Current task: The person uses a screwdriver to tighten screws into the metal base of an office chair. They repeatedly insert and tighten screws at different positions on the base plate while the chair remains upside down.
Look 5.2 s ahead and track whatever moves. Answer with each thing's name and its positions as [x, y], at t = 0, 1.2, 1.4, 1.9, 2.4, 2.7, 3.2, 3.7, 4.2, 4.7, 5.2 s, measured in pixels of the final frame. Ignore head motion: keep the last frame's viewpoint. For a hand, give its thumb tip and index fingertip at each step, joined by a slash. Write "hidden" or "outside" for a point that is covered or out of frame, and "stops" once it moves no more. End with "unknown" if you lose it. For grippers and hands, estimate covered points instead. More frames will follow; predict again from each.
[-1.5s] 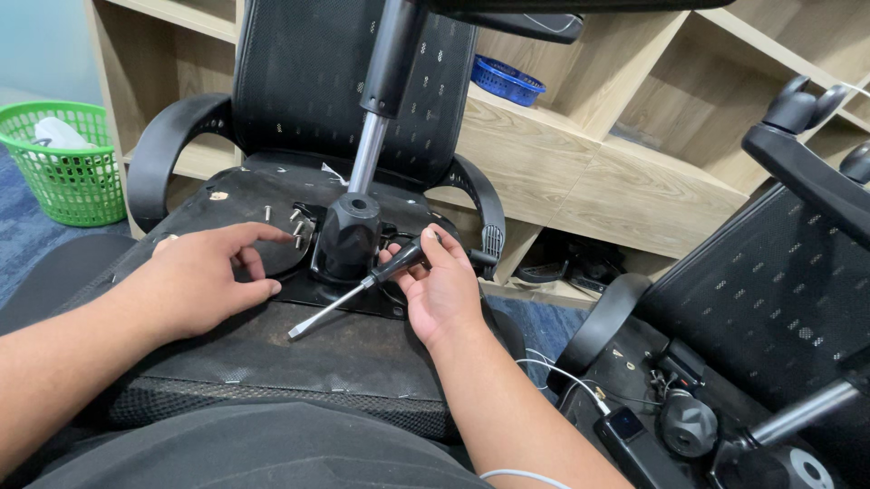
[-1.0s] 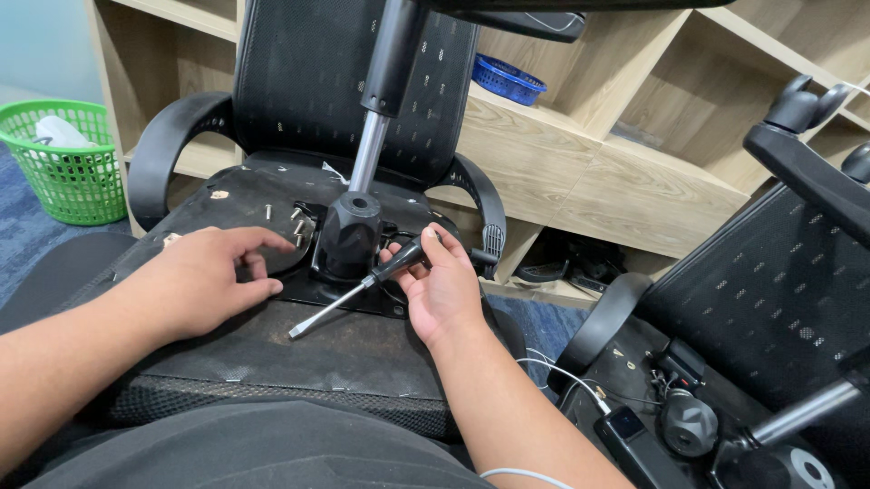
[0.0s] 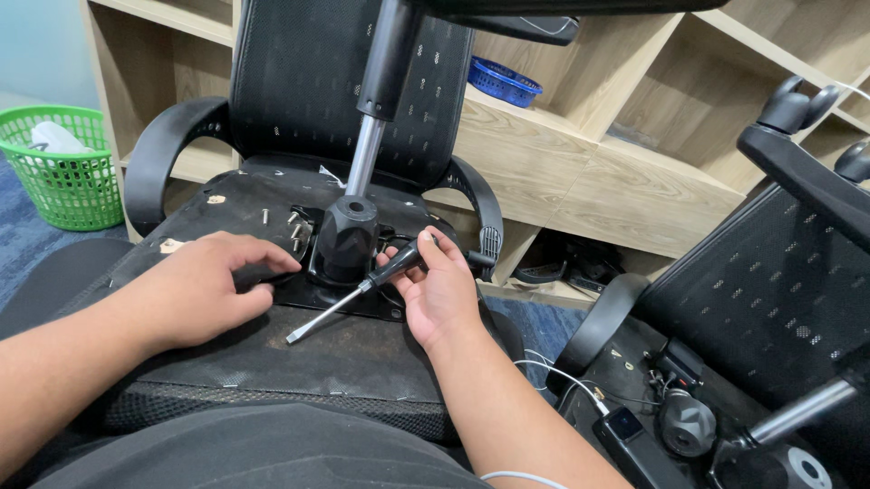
left hand: [278, 294]/[297, 263] [270, 296]/[302, 268] [270, 293]/[271, 271] [265, 296]/[290, 272] [265, 292]/[295, 264] [272, 289]/[277, 261] [272, 295]/[302, 260] [265, 295]/[292, 266] [270, 293]/[289, 267] [271, 294]/[298, 265] [262, 292]/[289, 273]

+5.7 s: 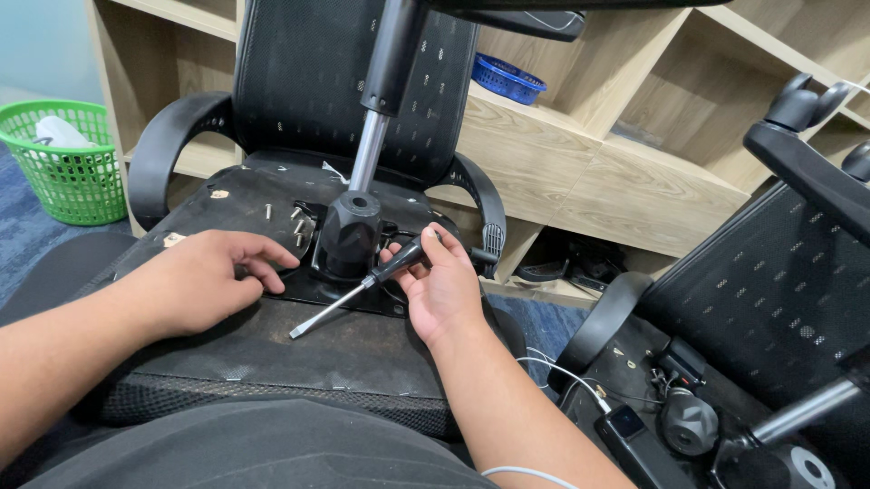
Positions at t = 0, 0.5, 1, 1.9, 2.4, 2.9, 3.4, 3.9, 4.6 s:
silver screw: [268, 211] [268, 211] [268, 211] [268, 211] [268, 211] [268, 211] [270, 206] [289, 221] [279, 229]
left hand: [266, 286]/[290, 265] [257, 286]/[299, 241] [261, 284]/[297, 242] [273, 283]/[286, 236] [250, 279]/[283, 227] [245, 245]/[254, 233] [276, 212]/[266, 195] [282, 226]/[276, 223] [269, 232]/[275, 231]

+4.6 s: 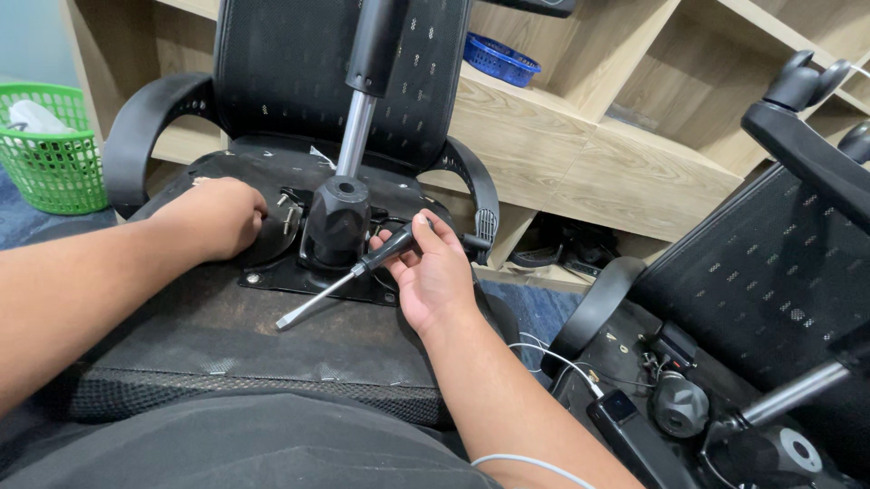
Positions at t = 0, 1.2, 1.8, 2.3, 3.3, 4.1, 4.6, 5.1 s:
black-handled flathead screwdriver: [359, 270] [463, 259] [470, 260] [468, 261] [465, 259] [484, 239] [474, 237] [468, 236]
silver screw: [264, 216] hidden [393, 294] [390, 294] [394, 292] stops
left hand: [253, 219]/[260, 219] [373, 309]/[388, 297] [389, 290]/[391, 284] [387, 290]/[390, 284] [393, 297]/[404, 278] [393, 298]/[407, 264] stops
right hand: [423, 216]/[420, 213] [519, 243]/[505, 245] [521, 247]/[505, 249] [519, 245]/[507, 243] [522, 242]/[508, 244] [550, 180]/[568, 169] [538, 178]/[558, 162] [528, 178]/[550, 158]

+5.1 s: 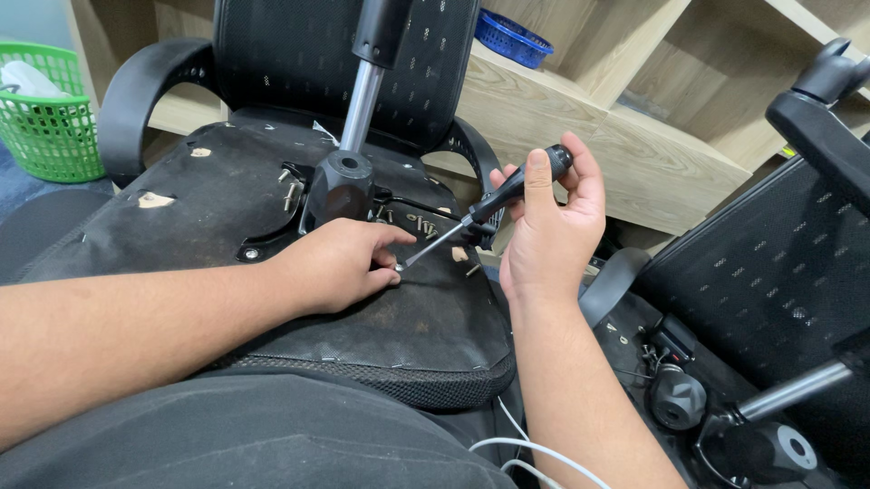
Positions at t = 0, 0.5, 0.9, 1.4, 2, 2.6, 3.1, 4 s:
black-handled flathead screwdriver: [473, 215] [469, 212] [456, 203] [456, 203] [458, 204] [459, 203] [442, 220] [492, 227]
left hand: [393, 277]/[411, 239] [394, 279]/[412, 242] [394, 279]/[413, 244] [400, 279]/[413, 249] [402, 280]/[413, 249] [400, 281]/[412, 253] [401, 280]/[417, 252] [400, 275]/[405, 273]
right hand: [537, 155]/[560, 136] [524, 148]/[552, 121] [505, 143]/[533, 91] [495, 142]/[519, 86] [496, 143]/[520, 100] [491, 141]/[525, 107] [467, 155]/[488, 123] [561, 190]/[583, 183]

